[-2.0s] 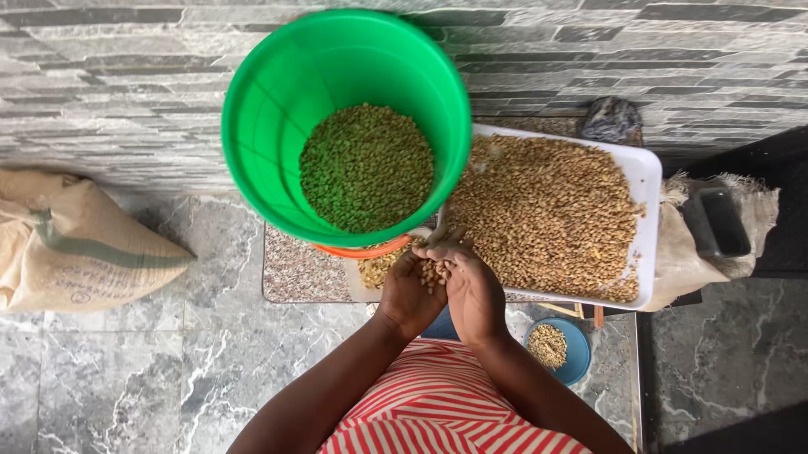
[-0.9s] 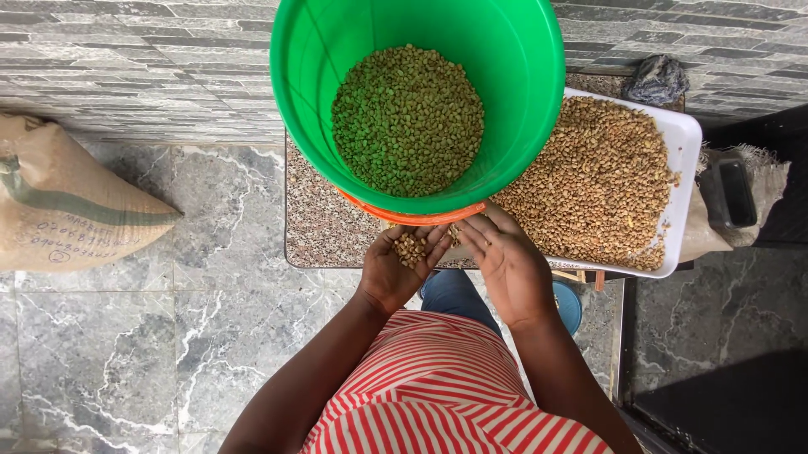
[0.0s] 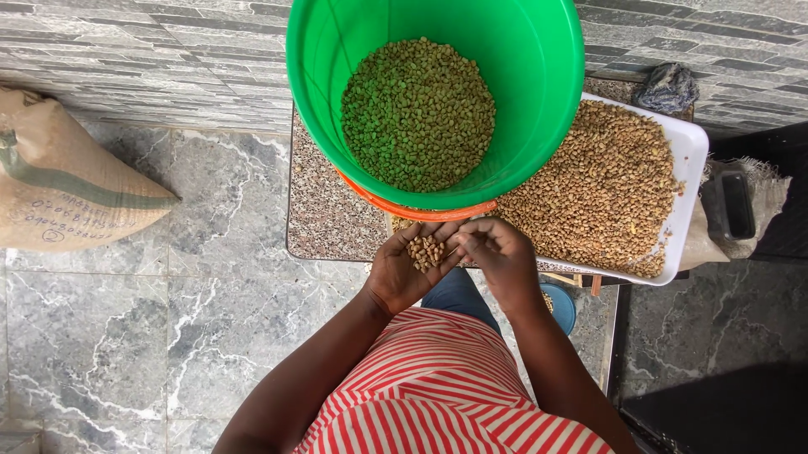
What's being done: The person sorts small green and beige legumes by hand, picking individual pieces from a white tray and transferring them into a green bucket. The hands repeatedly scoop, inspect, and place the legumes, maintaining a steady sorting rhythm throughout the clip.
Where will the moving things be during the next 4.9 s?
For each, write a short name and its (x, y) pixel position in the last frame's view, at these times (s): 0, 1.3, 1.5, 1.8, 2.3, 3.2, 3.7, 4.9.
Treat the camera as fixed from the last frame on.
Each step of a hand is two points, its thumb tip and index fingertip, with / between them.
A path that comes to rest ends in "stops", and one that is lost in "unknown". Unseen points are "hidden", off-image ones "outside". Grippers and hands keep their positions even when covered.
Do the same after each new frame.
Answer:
left hand: (414, 219)/(443, 221) (411, 217)/(425, 226) (413, 220)/(428, 225) (414, 216)/(430, 224) (416, 219)/(436, 220) (411, 219)/(440, 214) stops
right hand: (463, 237)/(461, 230) (435, 267)/(431, 249) (435, 259)/(438, 246) (455, 238)/(453, 235) (442, 255)/(441, 240) (441, 258)/(450, 250) (463, 243)/(466, 236) (444, 254)/(450, 246)

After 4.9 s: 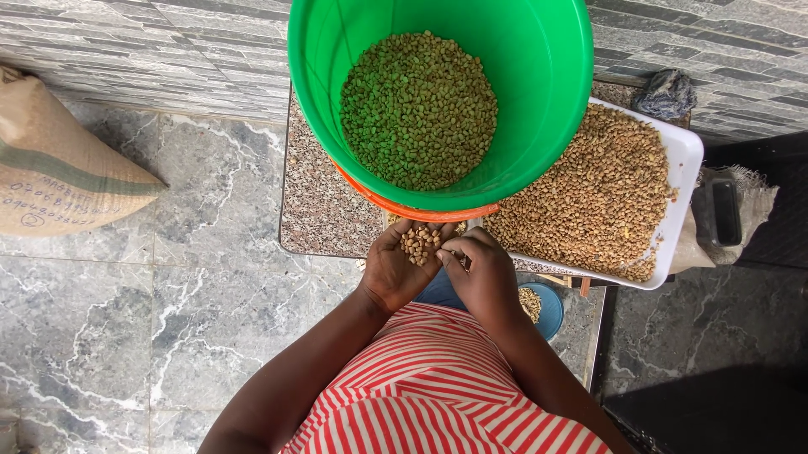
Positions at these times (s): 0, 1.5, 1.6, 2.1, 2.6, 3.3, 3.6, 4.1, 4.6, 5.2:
handful of beige beans: (420, 242) (422, 245) (424, 244) (420, 248) (417, 251) (422, 254) (421, 251) (421, 248) (420, 251) (375, 218)
left hand: (407, 218)/(434, 213) (409, 219)/(436, 215) (408, 217)/(433, 214) (412, 218)/(433, 218) (416, 222)/(447, 221) (413, 230)/(443, 222) (411, 230)/(438, 223) (409, 225)/(435, 223) (411, 224)/(437, 221) (346, 190)/(387, 188)
right hand: (439, 255)/(445, 247) (468, 245)/(471, 240) (451, 253)/(450, 244) (430, 259)/(429, 248) (428, 273)/(416, 263) (486, 236)/(482, 225) (437, 266)/(425, 250) (439, 277)/(423, 262) (430, 293)/(410, 265) (400, 273)/(380, 238)

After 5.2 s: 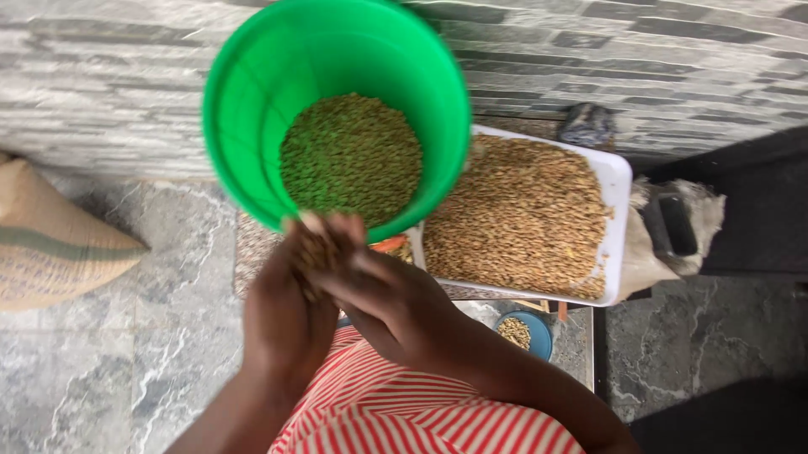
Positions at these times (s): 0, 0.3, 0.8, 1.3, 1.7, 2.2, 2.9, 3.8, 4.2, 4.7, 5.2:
handful of beige beans: hidden hidden hidden hidden (549, 225) (520, 244) (404, 294) (376, 291) (368, 289) (372, 287) (359, 281)
left hand: (288, 232)/(325, 228) (310, 196)/(317, 174) (490, 288)/(493, 272) (488, 288)/(488, 271) (498, 282)/(499, 272) (499, 224)/(525, 216) (400, 261)/(429, 255) (370, 260)/(393, 254) (362, 256)/(385, 253) (363, 256)/(386, 256) (348, 254)/(370, 247)
right hand: (334, 305)/(311, 275) (455, 228)/(458, 222) (559, 199)/(557, 200) (531, 189)/(524, 193) (560, 205)/(548, 200) (557, 223)/(536, 245) (447, 290)/(443, 275) (413, 278)/(406, 271) (379, 299)/(380, 282) (387, 284)/(379, 276) (431, 241)/(419, 249)

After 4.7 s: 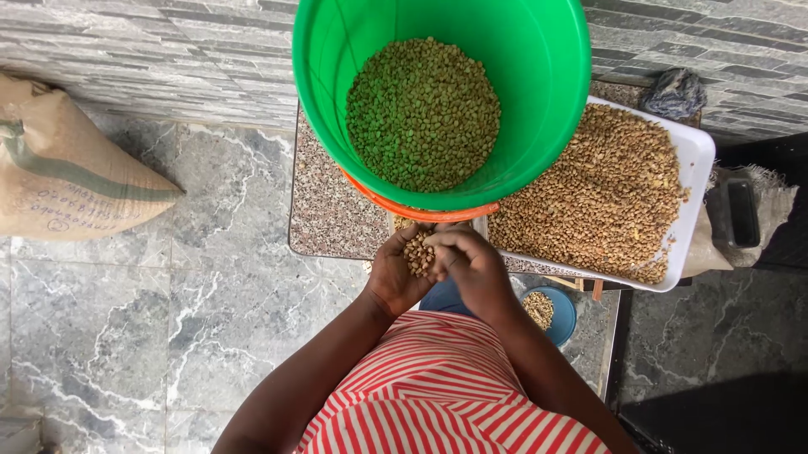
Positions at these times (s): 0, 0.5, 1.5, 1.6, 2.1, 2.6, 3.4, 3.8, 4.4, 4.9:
handful of beige beans: (419, 255) (403, 248) (405, 249) (410, 251) (419, 255) (424, 255) (404, 244) (404, 244) (401, 244) (413, 253)
left hand: (412, 223)/(437, 224) (394, 220)/(417, 214) (396, 219)/(419, 217) (400, 221)/(422, 219) (413, 226)/(442, 226) (415, 227)/(441, 226) (391, 220)/(415, 214) (390, 220)/(414, 213) (389, 219)/(413, 213) (408, 227)/(431, 219)
right hand: (438, 252)/(429, 244) (480, 213)/(466, 221) (477, 230)/(472, 220) (471, 231)/(464, 230) (436, 269)/(427, 249) (456, 247)/(449, 250) (469, 222)/(467, 225) (476, 210)/(465, 218) (473, 238)/(465, 216) (630, 180)/(653, 138)

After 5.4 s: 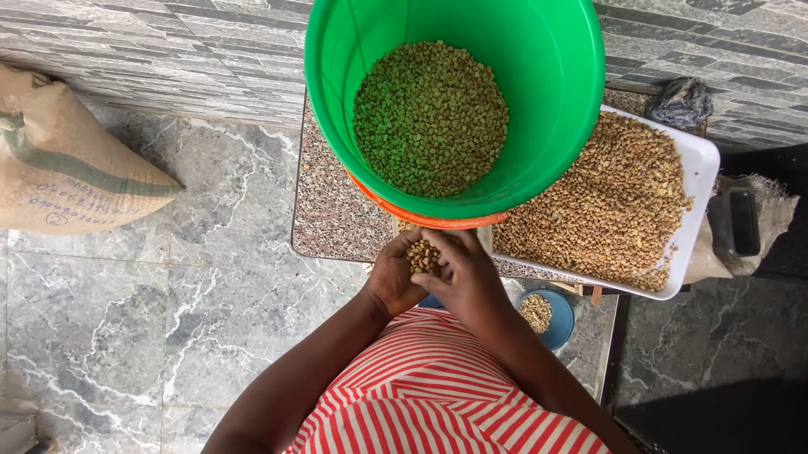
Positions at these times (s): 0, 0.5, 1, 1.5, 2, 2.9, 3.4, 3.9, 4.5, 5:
right hand: (419, 277)/(426, 225) (451, 244)/(437, 234) (505, 215)/(479, 210) (484, 249)/(472, 223) (600, 172)/(565, 130) (427, 275)/(419, 258) (456, 250)/(453, 243) (416, 275)/(430, 229) (456, 250)/(439, 239) (482, 234)/(463, 237)

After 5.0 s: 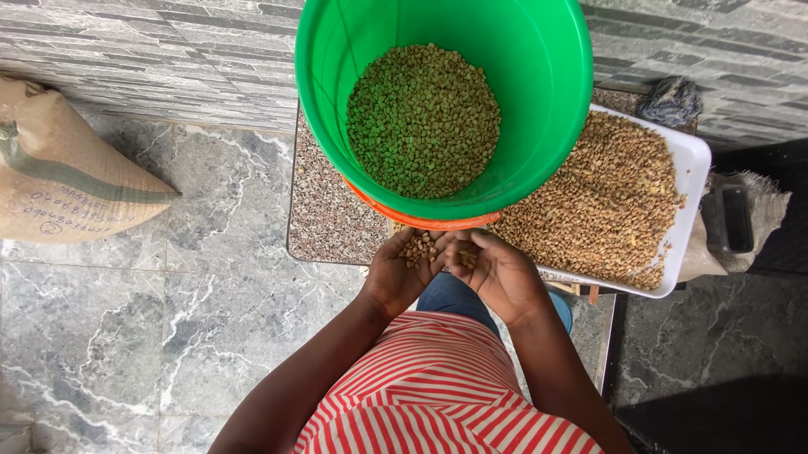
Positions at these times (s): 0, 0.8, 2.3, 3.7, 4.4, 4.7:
right hand: (480, 232)/(461, 236) (433, 267)/(437, 241) (507, 257)/(497, 233) (464, 253)/(446, 241) (463, 251)/(446, 245) (460, 257)/(448, 238)

